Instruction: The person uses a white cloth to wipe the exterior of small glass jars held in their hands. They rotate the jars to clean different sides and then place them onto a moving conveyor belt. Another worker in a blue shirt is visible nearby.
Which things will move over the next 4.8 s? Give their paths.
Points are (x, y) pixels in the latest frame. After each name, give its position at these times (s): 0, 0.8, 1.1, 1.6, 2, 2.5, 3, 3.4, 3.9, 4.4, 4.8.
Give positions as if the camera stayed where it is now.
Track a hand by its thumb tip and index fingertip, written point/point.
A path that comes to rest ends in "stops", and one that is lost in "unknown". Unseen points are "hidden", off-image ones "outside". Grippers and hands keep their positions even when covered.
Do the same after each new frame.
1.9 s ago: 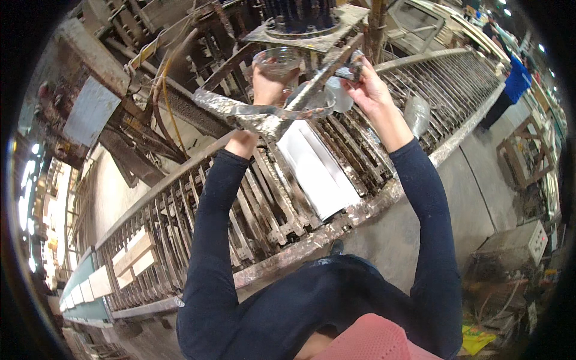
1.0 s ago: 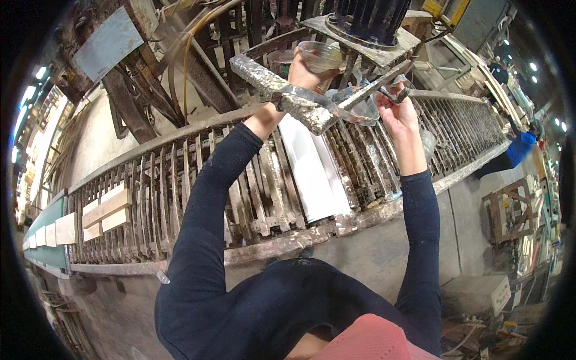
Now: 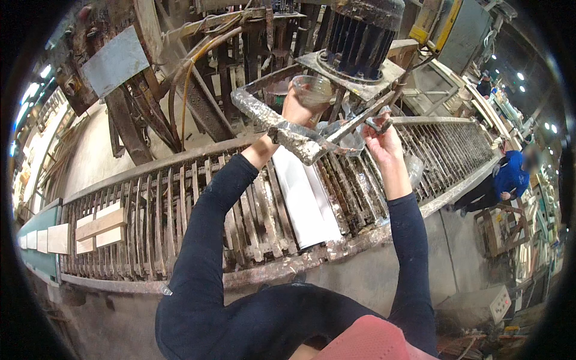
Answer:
right hand: (383, 116)/(383, 108) (378, 120)/(381, 108) (378, 117)/(382, 107) (376, 116)/(380, 106) (382, 110)/(371, 106) (333, 174)/(328, 162) (402, 117)/(404, 114) (384, 118)/(381, 122) (372, 118)/(377, 106) stops

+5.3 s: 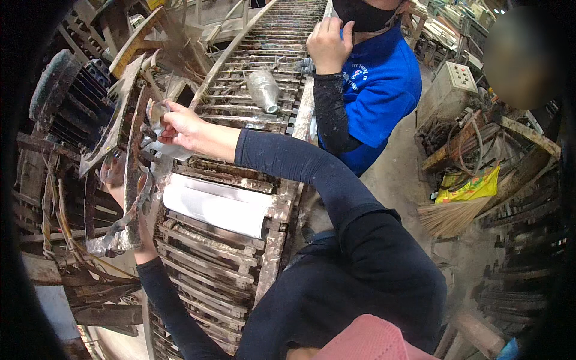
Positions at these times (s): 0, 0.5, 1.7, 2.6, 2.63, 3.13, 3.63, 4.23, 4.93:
left hand: (136, 171)/(115, 158) (138, 167)/(116, 155) (134, 160)/(112, 156) (138, 155)/(115, 155) stops
right hand: (162, 122)/(163, 101) (164, 121)/(166, 100) (167, 119)/(164, 99) (173, 115)/(170, 99) (171, 115)/(168, 100) (171, 115)/(168, 100) (172, 116)/(170, 99) (171, 115)/(170, 99) (176, 102)/(173, 101)

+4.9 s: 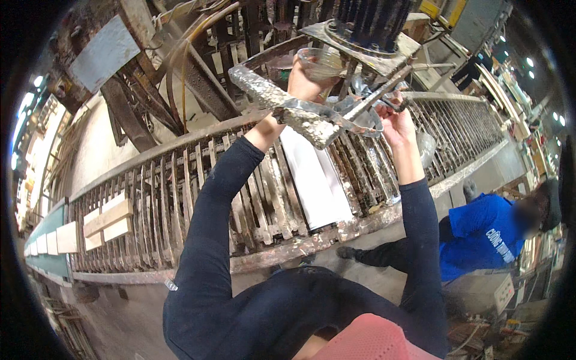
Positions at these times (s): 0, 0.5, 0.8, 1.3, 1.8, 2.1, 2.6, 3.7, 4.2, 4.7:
right hand: (398, 95)/(395, 91) (401, 94)/(397, 102) (402, 94)/(397, 104) (399, 98)/(396, 91) (396, 96)/(393, 91) (398, 96)/(393, 89) (390, 100)/(392, 88) stops

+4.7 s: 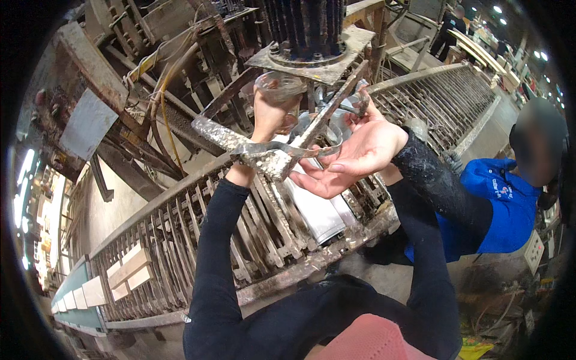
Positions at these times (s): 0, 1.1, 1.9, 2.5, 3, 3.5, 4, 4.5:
left hand: (299, 99)/(275, 78) (299, 97)/(278, 82) (298, 98)/(277, 81) (291, 97)/(270, 80) (286, 95)/(271, 78) (287, 94)/(273, 78) (290, 95)/(275, 81) (294, 97)/(273, 80)

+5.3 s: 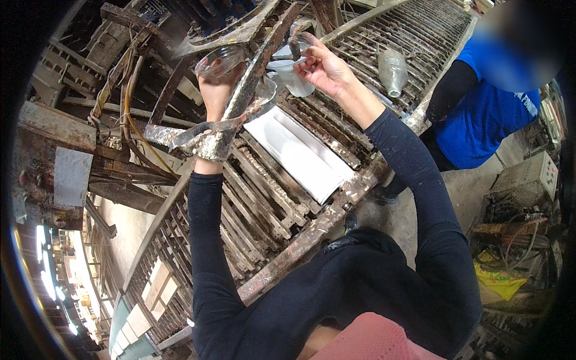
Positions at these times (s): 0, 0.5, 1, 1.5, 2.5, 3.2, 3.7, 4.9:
plastic cup of white liquid: (293, 74) (294, 73) (292, 74) (294, 73) (294, 73) (294, 72) (294, 73) (286, 62)
right hand: (308, 52)/(308, 35) (307, 49)/(306, 35) (305, 52)/(306, 35) (306, 52)/(308, 35) (307, 52)/(307, 36) (309, 49)/(306, 36) (308, 53)/(308, 37) (303, 58)/(299, 52)

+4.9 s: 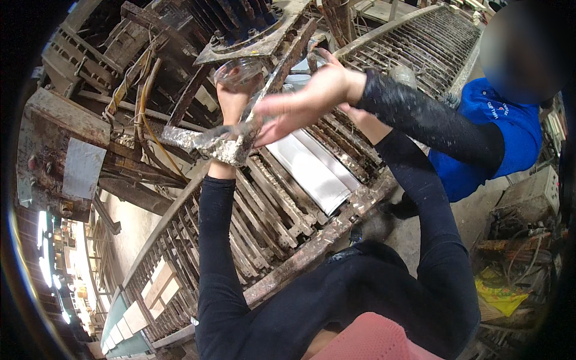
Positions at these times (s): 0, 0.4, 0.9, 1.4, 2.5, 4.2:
clear plastic cup of amber liquid: (241, 77) (243, 86) (233, 88) (237, 79) (237, 81) (271, 146)
plastic cup of white liquid: (301, 76) (307, 84) (293, 86) (294, 83) (295, 83) (416, 172)
left hand: (261, 78)/(239, 68) (257, 77)/(239, 70) (247, 79)/(226, 70) (248, 76)/(224, 64) (251, 77)/(224, 65) (283, 157)/(260, 122)
right hand: (317, 72)/(313, 66) (320, 69)/(323, 53) (306, 68)/(307, 57) (309, 62)/(308, 51) (313, 54)/(314, 59) (441, 189)/(444, 160)

